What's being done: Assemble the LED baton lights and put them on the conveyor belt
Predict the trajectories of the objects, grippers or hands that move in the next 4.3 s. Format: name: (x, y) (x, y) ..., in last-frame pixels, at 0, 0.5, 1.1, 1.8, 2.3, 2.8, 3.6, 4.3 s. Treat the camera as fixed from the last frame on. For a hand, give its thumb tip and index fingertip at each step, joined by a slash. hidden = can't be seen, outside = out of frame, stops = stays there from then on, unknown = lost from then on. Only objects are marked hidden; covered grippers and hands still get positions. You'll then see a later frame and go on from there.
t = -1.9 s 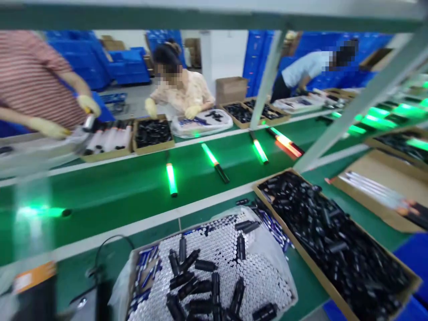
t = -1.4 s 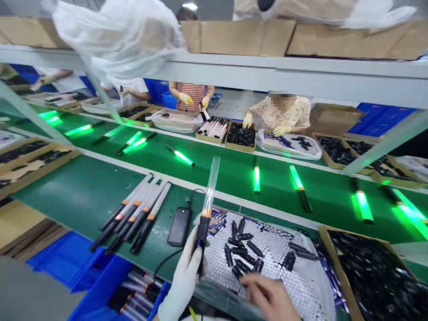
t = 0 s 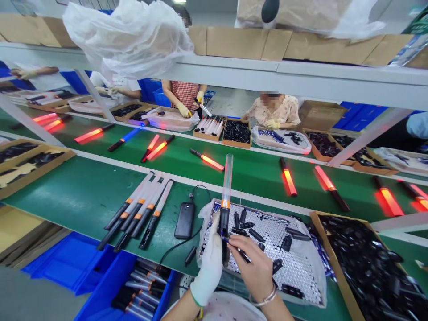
clear-tube LED baton with black handle: (225, 204) (216, 205) (206, 206) (199, 203) (208, 206) (235, 209) (274, 198) (269, 195)
small blue battery: hidden hidden hidden (215, 212) (200, 234) hidden hidden hidden
left hand: (218, 234)/(218, 217) (212, 233)/(210, 217) (207, 232)/(199, 220) (198, 222)/(194, 217) (197, 228)/(199, 220) (224, 227)/(223, 219) (277, 215)/(263, 211) (272, 216)/(260, 210)
right hand: (233, 246)/(229, 245) (220, 246)/(213, 243) (218, 210)/(221, 215) (213, 214)/(211, 210) (203, 236)/(201, 233) (239, 242)/(238, 235) (359, 275)/(348, 274) (339, 238)/(332, 235)

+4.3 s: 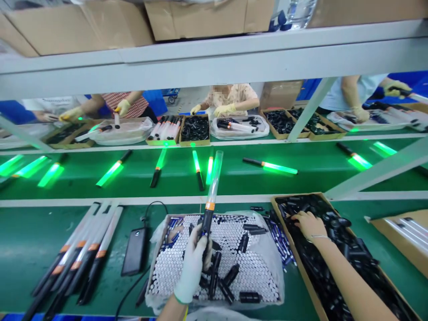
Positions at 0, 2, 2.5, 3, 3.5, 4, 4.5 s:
clear-tube LED baton with black handle: (210, 207) (89, 249) (21, 278) outside outside outside (25, 263)
black plastic battery cover: hidden (201, 238) (151, 257) (139, 268) (130, 277) (140, 273) (149, 260)
left hand: (208, 235)/(204, 226) (141, 261)/(145, 249) (148, 261)/(168, 240) unknown
right hand: (298, 222)/(292, 221) (207, 238)/(203, 237) (158, 265)/(147, 269) (145, 262)/(145, 257) (139, 274)/(133, 271) (145, 270)/(141, 267) (157, 259)/(152, 255)

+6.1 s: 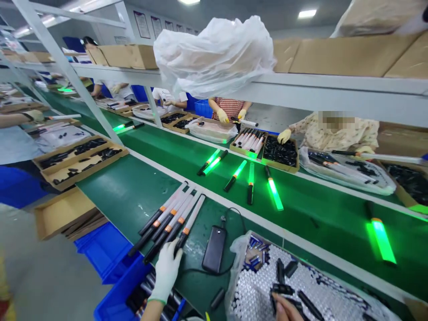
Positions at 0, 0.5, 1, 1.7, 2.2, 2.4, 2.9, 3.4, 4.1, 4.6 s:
frosted-tube LED baton with black handle: (187, 231) (187, 227) (191, 231) (234, 238) (231, 240) (235, 243) (231, 235) (242, 231) (234, 236) (240, 240)
left hand: (179, 247)/(179, 238) (180, 243)/(183, 234) (187, 251)/(189, 242) (218, 253)/(233, 244) (226, 266)/(230, 245) (223, 275)/(224, 245) (221, 256)/(227, 251) (227, 244)/(230, 236) (227, 259)/(225, 238) (228, 261)/(228, 241)

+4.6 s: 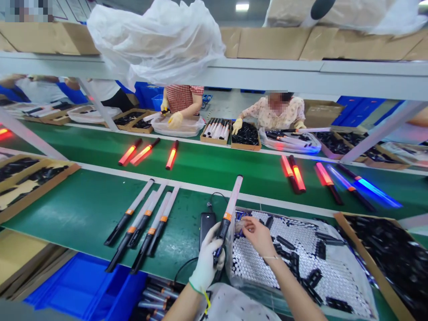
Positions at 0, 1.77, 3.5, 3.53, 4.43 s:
frosted-tube LED baton with black handle: (227, 217) (249, 224) (266, 202) (267, 201) (269, 210)
left hand: (222, 238)/(218, 223) (242, 244)/(240, 234) unknown
right hand: (244, 228)/(241, 221) (254, 261)/(248, 253) (379, 231)/(383, 237) (379, 230)/(384, 236) (329, 245)/(322, 254)

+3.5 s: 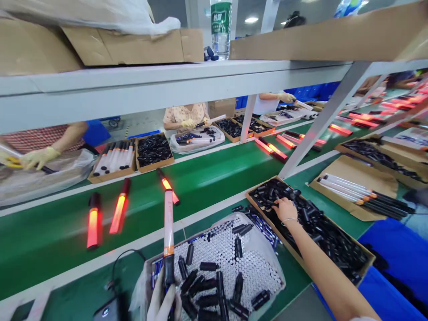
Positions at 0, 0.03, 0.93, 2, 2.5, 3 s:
frosted-tube LED baton with black handle: (169, 251) (169, 251) (162, 272) hidden (173, 270) (162, 271)
right hand: (271, 202)/(274, 205) (270, 202)/(274, 205) outside unknown

